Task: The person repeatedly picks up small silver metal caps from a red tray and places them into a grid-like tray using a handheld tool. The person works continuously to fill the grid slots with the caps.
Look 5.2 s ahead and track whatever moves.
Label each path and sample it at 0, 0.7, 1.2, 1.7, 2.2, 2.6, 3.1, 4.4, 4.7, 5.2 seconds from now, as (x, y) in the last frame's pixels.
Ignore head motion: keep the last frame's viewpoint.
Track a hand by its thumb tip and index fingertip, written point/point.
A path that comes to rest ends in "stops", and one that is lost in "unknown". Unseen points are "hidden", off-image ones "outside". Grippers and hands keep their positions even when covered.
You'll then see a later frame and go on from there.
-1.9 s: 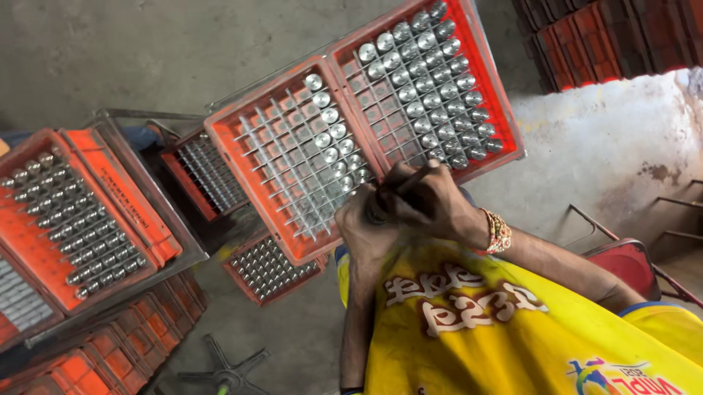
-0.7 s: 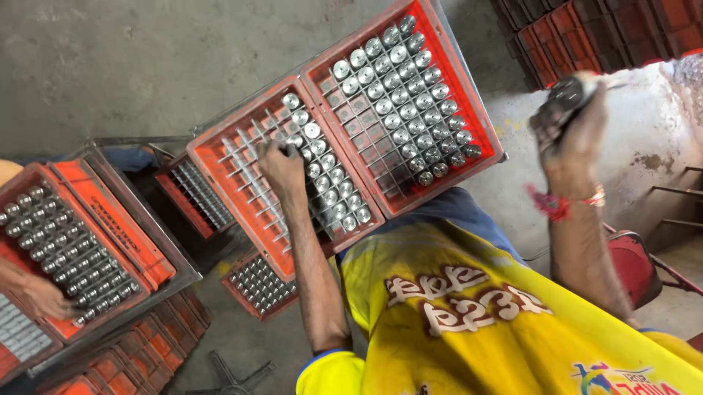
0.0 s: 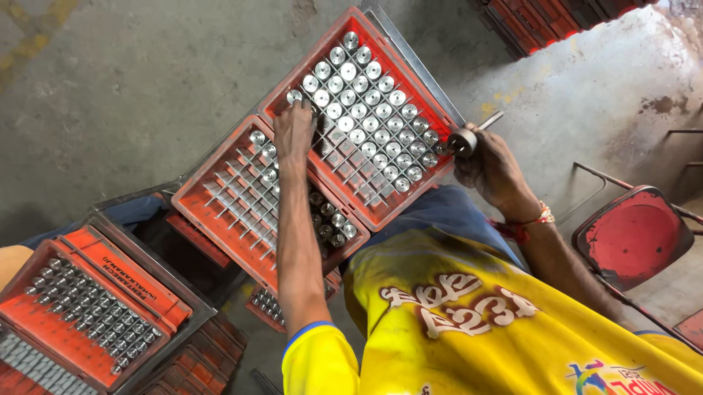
metal pin tool with rod handle: (466, 140) (347, 212) (335, 235) (432, 173) (517, 118) (527, 112) (515, 96) (320, 223) (328, 208) (338, 200)
silver metal cap: (308, 110) (335, 239) (346, 244) (267, 197) (263, 142) (252, 168) hidden (242, 175) stops
silver metal cap: (294, 98) (294, 98) (294, 98) (294, 98) (294, 98) (294, 98) (300, 94) (302, 254) (308, 245) (334, 226)
left hand: (313, 120)/(304, 105) (344, 221)/(338, 231) (372, 248)/(373, 238) (280, 193)/(263, 195) (269, 143)/(262, 142) (260, 162)/(239, 157) (300, 114)/(291, 93) (324, 221)/(322, 231) (331, 220)/(326, 224) (351, 210)/(348, 205)
right hand: (478, 125)/(464, 136) (337, 219)/(345, 224) (330, 247)/(343, 240) (632, 17)/(601, 52) (533, 103)/(520, 113) (538, 99)/(528, 107) (527, 81)/(514, 94) (308, 217)/(325, 217) (318, 199)/(333, 208) (327, 200)/(342, 204)

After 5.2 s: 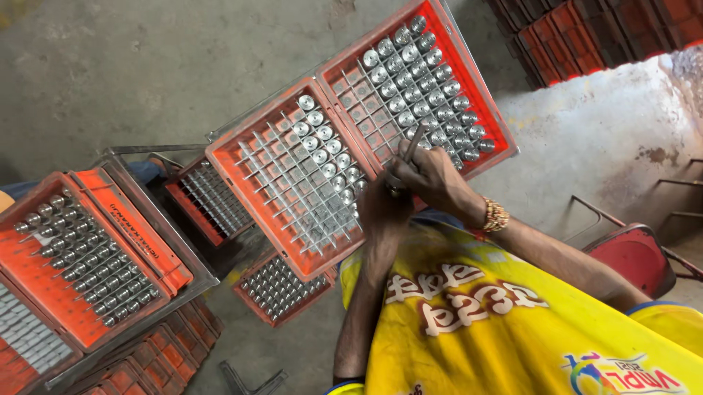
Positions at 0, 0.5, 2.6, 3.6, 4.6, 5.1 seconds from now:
metal pin tool with rod handle: (403, 165) (570, 67) hidden hidden (464, 156) (414, 229)
silver metal cap: (393, 191) (306, 156) hidden (285, 118) stops
silver metal cap: hidden hidden hidden (394, 187) (407, 227) (398, 250)
left hand: (402, 183)/(398, 179) (316, 155)/(302, 150) (410, 243)/(415, 239) (401, 193)/(400, 185) (429, 211)/(419, 219) (411, 238)/(405, 238)
right hand: (393, 163)/(405, 170) (601, 53)/(566, 66) (357, 195)/(349, 190) (436, 169)/(426, 165) (457, 164)/(447, 173) (405, 243)/(405, 235)

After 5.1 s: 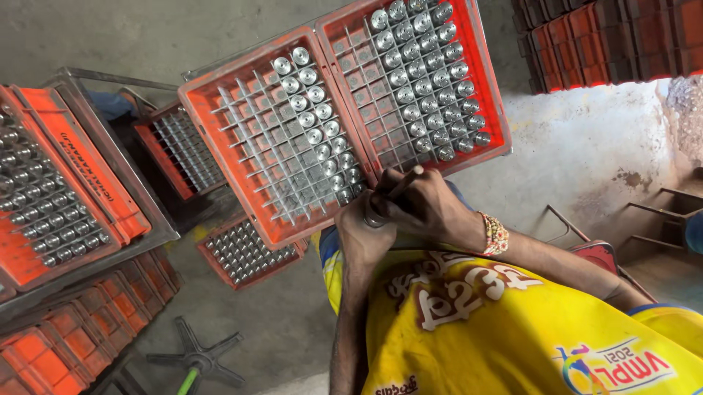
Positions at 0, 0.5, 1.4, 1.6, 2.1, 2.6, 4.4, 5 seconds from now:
metal pin tool with rod handle: (393, 193) (379, 188) (499, 140) (513, 130) (495, 134) (390, 187) (419, 169) (399, 178)
silver metal cap: (375, 214) (354, 222) hidden hidden hidden hidden hidden hidden
silver metal cap: (423, 145) (423, 145) (423, 145) (421, 149) (373, 195) (372, 209) hidden hidden
silver metal cap: hidden hidden hidden hidden hidden hidden (352, 221) (372, 211)
left hand: (389, 205)/(384, 204) (367, 222)/(355, 217) (402, 176)/(399, 155) (407, 158)/(419, 140) (408, 187)/(395, 179) (388, 200)/(383, 197) (370, 210)/(355, 214) (379, 209)/(366, 206)
right hand: (383, 206)/(384, 198) (388, 179)/(384, 176) (510, 127)/(499, 135) (525, 117)/(513, 125) (501, 122)/(488, 131) (381, 195)/(385, 195) (426, 173)/(423, 161) (406, 173)/(404, 172)

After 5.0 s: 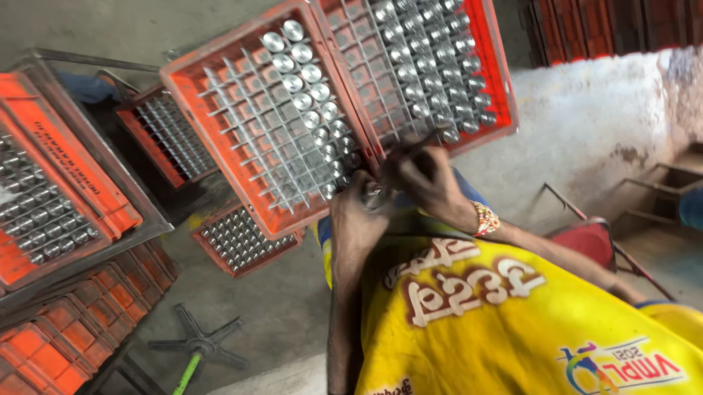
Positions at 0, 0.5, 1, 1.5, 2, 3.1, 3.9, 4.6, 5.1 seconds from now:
metal pin tool with rod handle: (402, 160) (516, 96) (509, 121) (472, 132) (391, 187) (540, 109) (486, 114) (378, 174) (430, 134)
silver metal cap: (373, 195) (314, 190) hidden hidden hidden hidden hidden hidden hidden
silver metal cap: (420, 110) (420, 110) (413, 111) (392, 158) (381, 202) (315, 163) hidden hidden hidden
silver metal cap: (413, 92) (413, 92) (413, 92) (413, 92) (413, 92) (413, 92) (346, 160) (361, 202) (334, 179)
left hand: (381, 193)/(367, 190) (325, 185)/(312, 181) (404, 123)/(414, 103) (415, 146)/(396, 156) (402, 204)/(401, 196) (330, 156)/(319, 151) (383, 152)/(376, 154) (382, 189)/(370, 189) (348, 178)/(334, 181)
right hand: (410, 155)/(406, 153) (539, 77)/(521, 91) (519, 110)/(505, 116) (480, 120)/(462, 113) (383, 195)/(382, 184) (568, 96)/(543, 107) (484, 110)/(473, 114) (363, 175)/(372, 182) (433, 125)/(423, 131)

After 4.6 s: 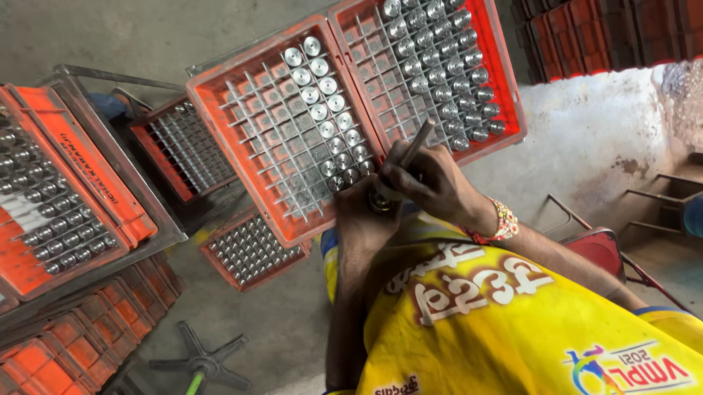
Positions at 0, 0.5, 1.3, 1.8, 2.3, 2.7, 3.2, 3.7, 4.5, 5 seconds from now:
metal pin tool with rod handle: (400, 170) (444, 136) (520, 123) (484, 100) (453, 102) (441, 131) (439, 157) (509, 99) (532, 128) (516, 113)
silver metal cap: (380, 201) (349, 184) hidden hidden hidden hidden hidden hidden hidden hidden
silver metal cap: (418, 84) (418, 84) (412, 84) (409, 105) (405, 131) (401, 156) (416, 176) (325, 156) hidden hidden
silver metal cap: (412, 67) (412, 67) (412, 67) (412, 67) (412, 67) (412, 67) (412, 67) (412, 67) (402, 65) (400, 103)
left hand: (400, 188)/(388, 188) (363, 182)/(350, 185) (408, 101)/(403, 86) (426, 62)/(427, 52) unknown
right hand: (387, 170)/(393, 179) (447, 127)/(438, 134) (536, 111)/(521, 126) (482, 97)/(470, 102) (440, 99)/(430, 101) (452, 122)/(457, 146) (431, 166)/(433, 161) (532, 81)/(508, 94) (543, 121)/(528, 129) (514, 107)/(489, 125)

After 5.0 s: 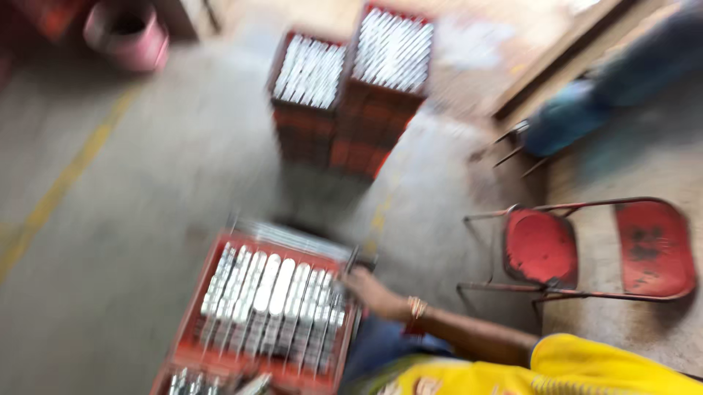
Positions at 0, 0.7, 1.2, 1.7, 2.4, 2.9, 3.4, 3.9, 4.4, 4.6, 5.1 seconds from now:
metal pin tool with rod handle: (347, 274) outside outside outside (351, 297) (378, 240) (361, 254) outside (294, 384) (314, 268) (357, 280)
silver metal cap: (272, 356) outside outside outside outside hidden hidden hidden hidden hidden hidden
silver metal cap: (246, 315) (246, 315) (246, 315) (246, 315) (246, 315) (243, 327) (233, 373) outside outside outside hidden
right hand: (340, 276)/(342, 294) outside outside outside (417, 160)/(404, 175) (384, 226)/(376, 239) (365, 242)/(357, 251) outside (287, 359)/(288, 365) (314, 258)/(316, 267) (356, 266)/(354, 282)

